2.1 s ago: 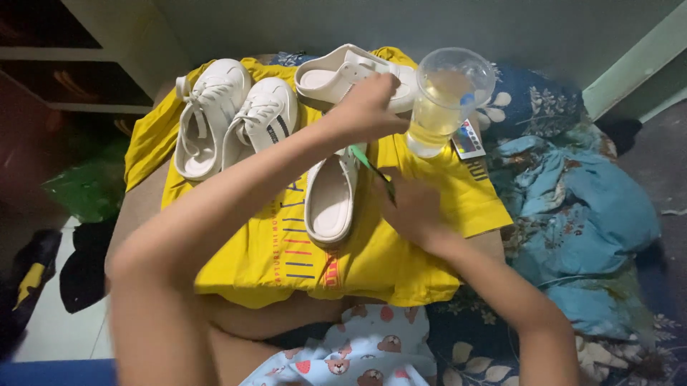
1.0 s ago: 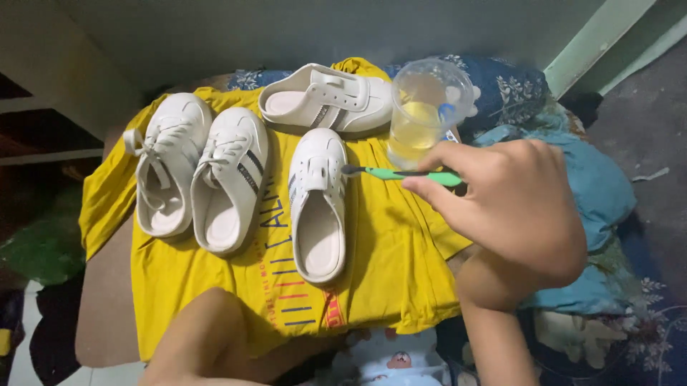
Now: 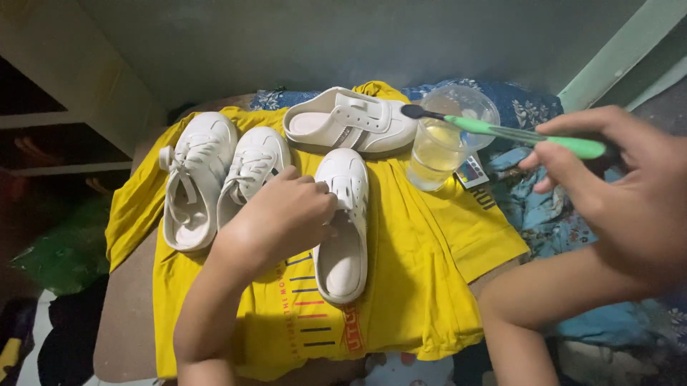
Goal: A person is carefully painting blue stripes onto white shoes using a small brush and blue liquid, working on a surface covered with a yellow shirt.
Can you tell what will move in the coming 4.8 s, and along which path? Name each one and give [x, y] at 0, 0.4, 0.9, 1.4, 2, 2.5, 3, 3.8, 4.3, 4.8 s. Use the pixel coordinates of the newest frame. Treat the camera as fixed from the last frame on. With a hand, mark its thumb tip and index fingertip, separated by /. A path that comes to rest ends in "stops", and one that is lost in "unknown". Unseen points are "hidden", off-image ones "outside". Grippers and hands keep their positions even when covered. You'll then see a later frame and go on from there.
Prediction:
green and black toothbrush: [510, 132] [544, 122] [502, 125] [496, 129] [495, 122] [509, 121] [507, 115] [473, 121] [456, 122] [464, 125]
left hand: [329, 223]/[314, 223] [344, 214]/[338, 212] [335, 207]/[335, 209] [339, 201]/[338, 211] [330, 225]/[319, 225] [331, 231]/[323, 224] [332, 237]/[324, 224] [335, 238]/[323, 235] [318, 234]/[319, 227] [324, 250]/[326, 230]
right hand: [540, 141]/[540, 127] [574, 110]/[577, 112] [518, 114]/[527, 114] [511, 114]/[518, 111] [516, 115]/[526, 98] [522, 109]/[546, 97] [521, 80]/[554, 99] [469, 96]/[504, 107] [452, 105]/[488, 116] [468, 113]/[499, 117]

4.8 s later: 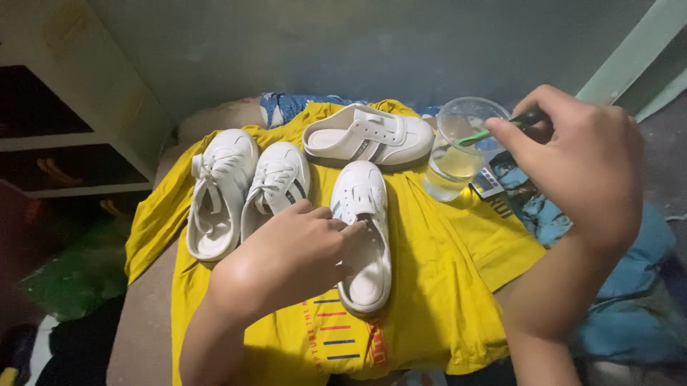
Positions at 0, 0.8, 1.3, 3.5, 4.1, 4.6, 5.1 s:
green and black toothbrush: [488, 133] [518, 118] [483, 128] hidden hidden [481, 112] [513, 107]
white laceless shoe with blue stripes: [363, 236] [364, 237] [366, 235] [368, 221] [367, 221] [363, 225] [361, 228]
left hand: [355, 257]/[355, 238] [347, 243]/[345, 242] [352, 244]/[359, 231] [342, 249]/[359, 223] [345, 242]/[360, 224] [343, 246]/[360, 227] [347, 246]/[366, 221]
right hand: [492, 121]/[522, 124] [523, 82]/[559, 105] [488, 91]/[520, 98] unknown

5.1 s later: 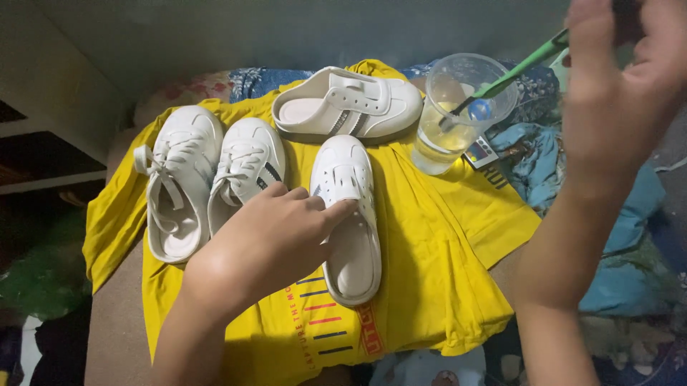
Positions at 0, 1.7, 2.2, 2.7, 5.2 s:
green and black toothbrush: [521, 68] hidden [508, 93] [520, 98] [447, 287]
left hand: [331, 240]/[350, 209] [322, 242]/[351, 206] [306, 235]/[353, 205] [325, 234]/[324, 231] [313, 195]/[303, 192]

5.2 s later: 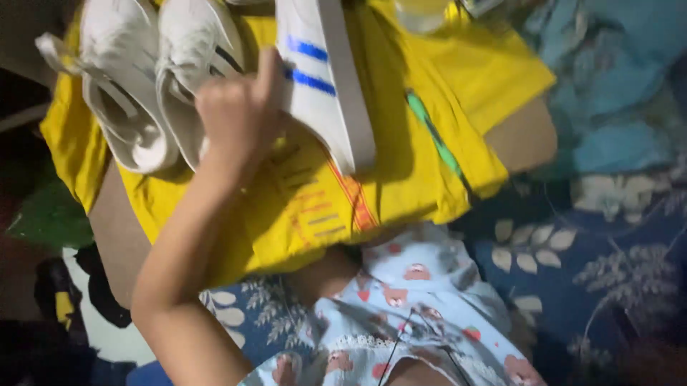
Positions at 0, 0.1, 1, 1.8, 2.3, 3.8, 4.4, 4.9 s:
green and black toothbrush: [440, 146] [440, 146] [440, 146] [497, 73] [512, 132] outside outside outside
white laceless shoe with blue stripes: [322, 80] [319, 83] [319, 64] [320, 60] [318, 65] [324, 85] stops
left hand: [277, 64]/[265, 62] [267, 76]/[265, 69] [277, 61]/[271, 66] [275, 53]/[263, 66] [275, 59]/[262, 70] [284, 94]/[272, 85] [274, 95]/[270, 92] [280, 88]/[269, 95]

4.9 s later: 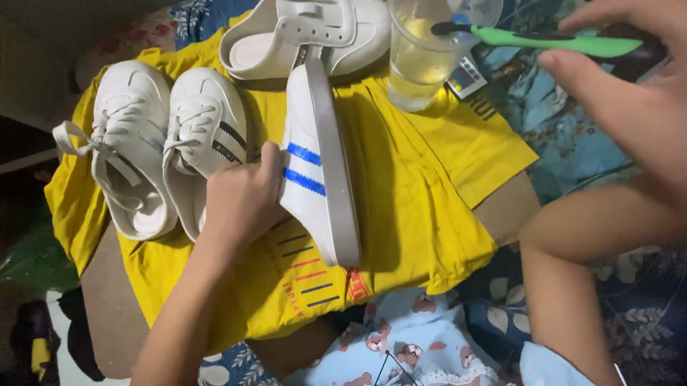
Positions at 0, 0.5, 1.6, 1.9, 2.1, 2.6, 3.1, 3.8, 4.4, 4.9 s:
green and black toothbrush: [542, 41] outside outside outside outside [443, 12] [458, 17] outside outside outside
right hand: [545, 52]/[563, 29] outside outside outside outside outside outside/[484, 2] outside outside outside

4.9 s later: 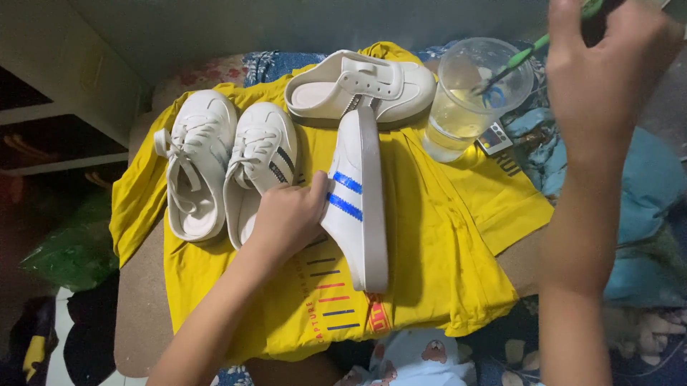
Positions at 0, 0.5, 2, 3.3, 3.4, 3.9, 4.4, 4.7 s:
green and black toothbrush: [537, 45] [525, 69] [551, 91] [532, 98] [532, 93] [504, 119] [489, 128] [490, 139]
right hand: outside/[557, 36] [542, 22]/[538, 42] [574, 65]/[563, 46] [544, 102]/[545, 82] [529, 118]/[530, 93] [508, 135]/[508, 111] [503, 134]/[499, 102] [508, 165]/[501, 122]

